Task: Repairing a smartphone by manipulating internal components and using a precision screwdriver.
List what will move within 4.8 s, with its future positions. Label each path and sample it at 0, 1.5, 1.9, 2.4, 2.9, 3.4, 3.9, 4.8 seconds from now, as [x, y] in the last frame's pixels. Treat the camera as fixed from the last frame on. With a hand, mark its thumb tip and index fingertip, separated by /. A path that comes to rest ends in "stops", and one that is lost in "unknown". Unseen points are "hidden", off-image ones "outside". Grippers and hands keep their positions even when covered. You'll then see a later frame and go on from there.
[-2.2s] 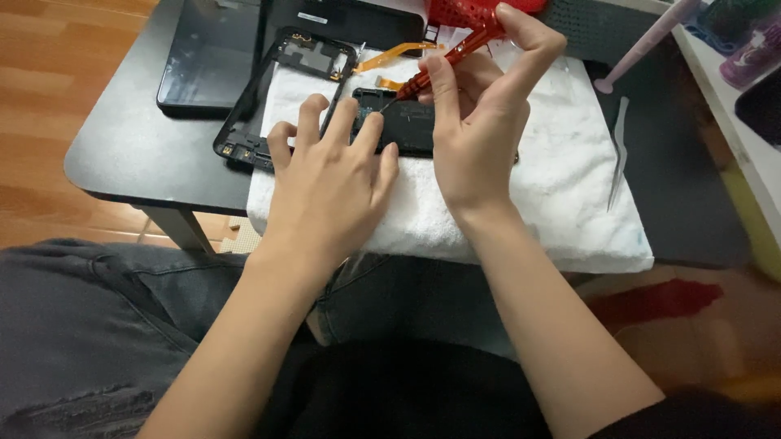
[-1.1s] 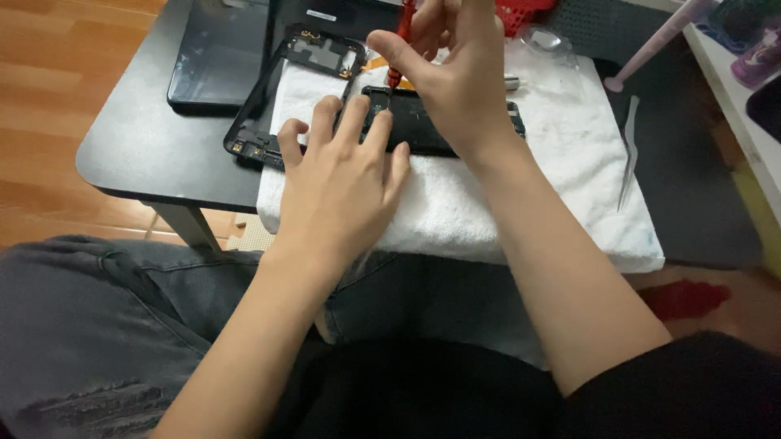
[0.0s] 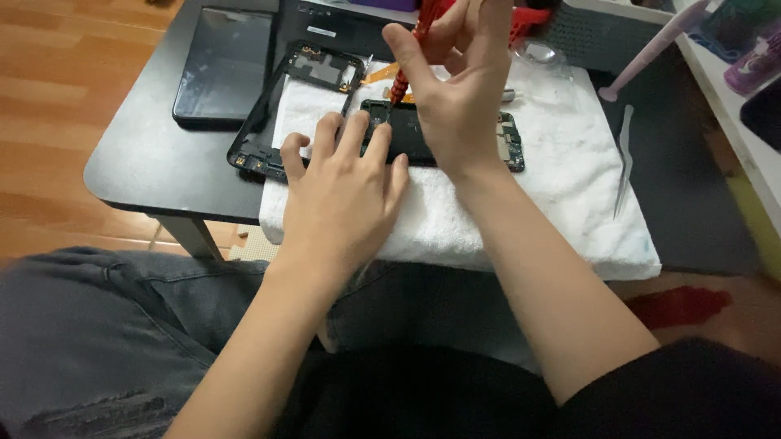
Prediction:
red precision screwdriver: [415, 43] [418, 32] [420, 33] [421, 36] [426, 30] [424, 37] [426, 38] [455, 2]
right hand: [392, 27]/[434, 0] [412, 33]/outside [422, 28]/outside [398, 32]/outside [401, 35]/outside [387, 38]/outside [412, 28]/outside outside

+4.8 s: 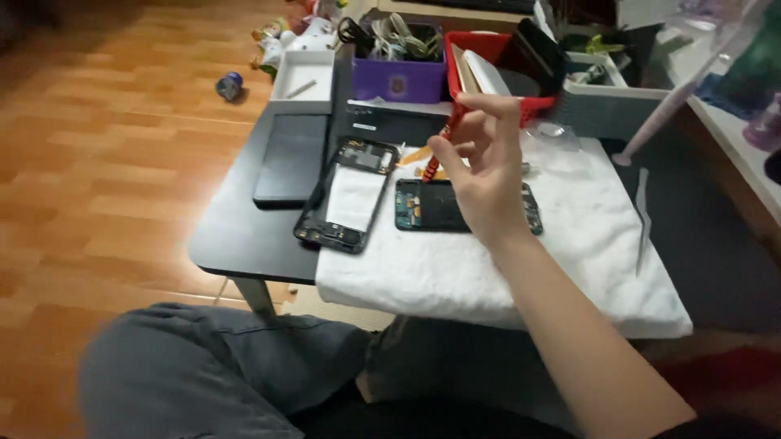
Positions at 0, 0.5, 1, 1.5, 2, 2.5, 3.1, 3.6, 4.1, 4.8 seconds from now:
red precision screwdriver: [444, 139] [441, 144] [444, 168] [428, 175] [431, 173] [407, 181] [426, 180] [411, 182] [401, 180] [410, 175]
right hand: [431, 136]/[461, 96] [418, 151]/[447, 115] [429, 158]/[443, 124] [419, 157]/[432, 123] [411, 155]/[433, 126] [413, 160]/[422, 127] [407, 163]/[433, 130] [401, 164]/[422, 127] [405, 166]/[415, 130] [395, 161]/[419, 131]

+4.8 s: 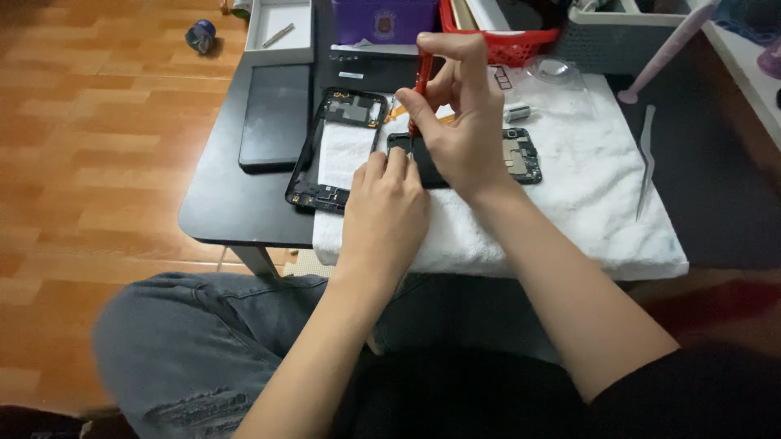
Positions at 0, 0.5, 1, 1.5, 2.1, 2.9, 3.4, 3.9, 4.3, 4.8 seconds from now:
red precision screwdriver: [420, 85] [549, 33] [586, 33] [580, 146] [581, 166] stops
narrow orange flex cable: [398, 111] [398, 111] [398, 111] [398, 111] [448, 89] [462, 143] [467, 141] [466, 141] [464, 141] [459, 144]
left hand: [406, 186]/[410, 183] [411, 171]/[407, 168] [400, 158]/[396, 153] [402, 125]/[401, 117] [399, 98]/[399, 107] [445, 149]/[442, 161] [439, 150]/[445, 155] [436, 153]/[442, 155] [437, 152]/[443, 155] [434, 154]/[441, 163]
right hand: [399, 88]/[425, 48] [577, 11]/outside [561, 40]/[547, 44] [559, 150]/[564, 138] [579, 108]/[576, 105] [533, 142]/[516, 135] [511, 153]/[496, 136] [510, 156]/[499, 135] [505, 158]/[492, 136] [496, 161]/[488, 142]

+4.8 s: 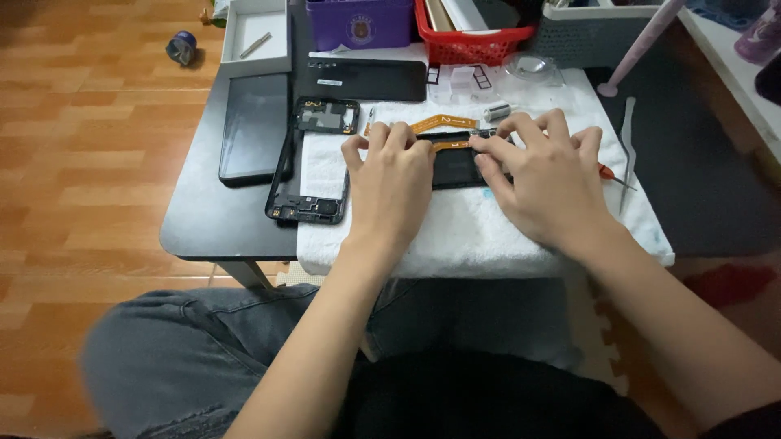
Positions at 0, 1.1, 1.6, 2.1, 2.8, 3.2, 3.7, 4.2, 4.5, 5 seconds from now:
narrow orange flex cable: [442, 145] [421, 157] [397, 172] [391, 170] [389, 173] [399, 168] [411, 162] [424, 156] stops
left hand: [419, 156]/[426, 164] [354, 155]/[368, 151] [366, 178]/[384, 169] [364, 179]/[383, 169] [363, 182]/[380, 173] [362, 182]/[377, 181] [358, 189]/[367, 197] [367, 187]/[390, 170] [374, 179]/[389, 185] [375, 172]/[388, 173]
right hand: [481, 160]/[472, 141] [447, 175]/[432, 147] [419, 188]/[400, 172] [415, 191]/[394, 171] [411, 192]/[395, 173] [420, 185]/[398, 174] [417, 176]/[406, 183] [441, 158]/[417, 145] [462, 144]/[444, 128] [525, 74]/[525, 74]

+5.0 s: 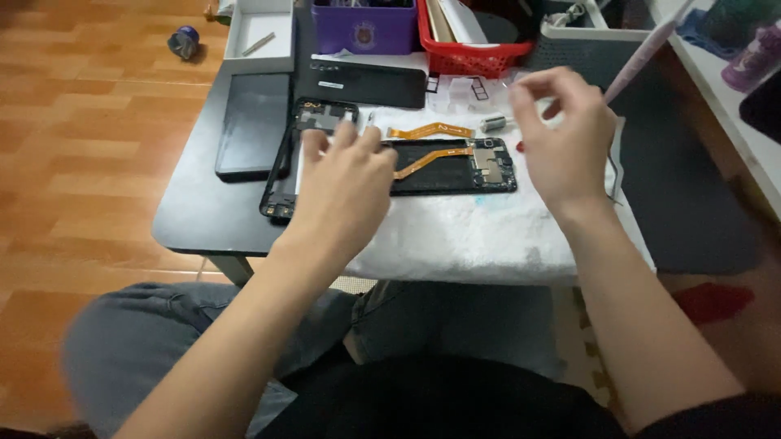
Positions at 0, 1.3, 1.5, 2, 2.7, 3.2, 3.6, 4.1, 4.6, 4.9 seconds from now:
wide orange flex cable: [432, 129] [428, 149] [425, 168] stops
left hand: [367, 175]/[380, 177] [344, 182]/[362, 140] [347, 187]/[371, 164] [356, 191]/[379, 181] [361, 192]/[381, 186] [366, 197]/[384, 192] [373, 199]/[383, 196] [371, 197]/[379, 199] [364, 191]/[371, 196] [373, 193]/[373, 197]
right hand: [516, 88]/[516, 88] [460, 133]/[445, 130] [451, 148]/[436, 144] [444, 158]/[435, 157] [447, 157]/[437, 157] [446, 159]/[435, 157] stops

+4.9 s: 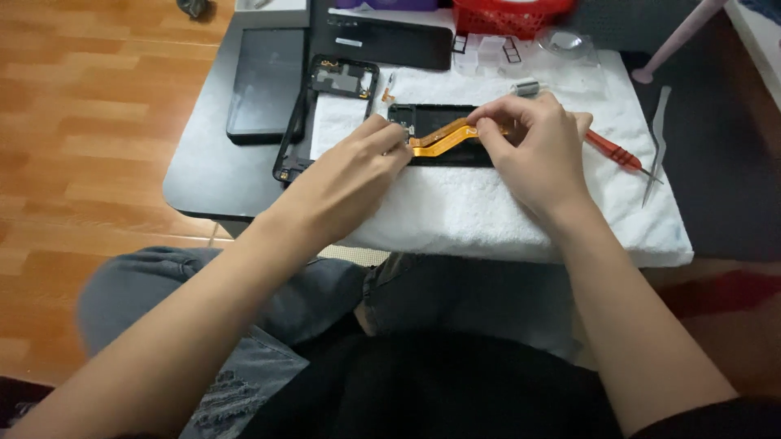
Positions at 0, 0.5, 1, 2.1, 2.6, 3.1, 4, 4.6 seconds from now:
wide orange flex cable: [454, 139] [456, 138] [454, 139] [451, 135] [451, 137] [452, 137] [472, 130] [469, 127]
left hand: [394, 160]/[394, 165] [387, 159]/[396, 166] [404, 158]/[401, 165] [405, 136]/[392, 154] [362, 145]/[389, 139] [367, 123]/[397, 119] [500, 156]/[498, 137] [491, 156]/[505, 135]
right hand: [474, 131]/[464, 125] [479, 128]/[465, 122] [477, 130]/[467, 124] [496, 118]/[484, 121] [492, 121]/[486, 127] [516, 118]/[498, 114] [542, 123]/[513, 123] [537, 130]/[511, 126]

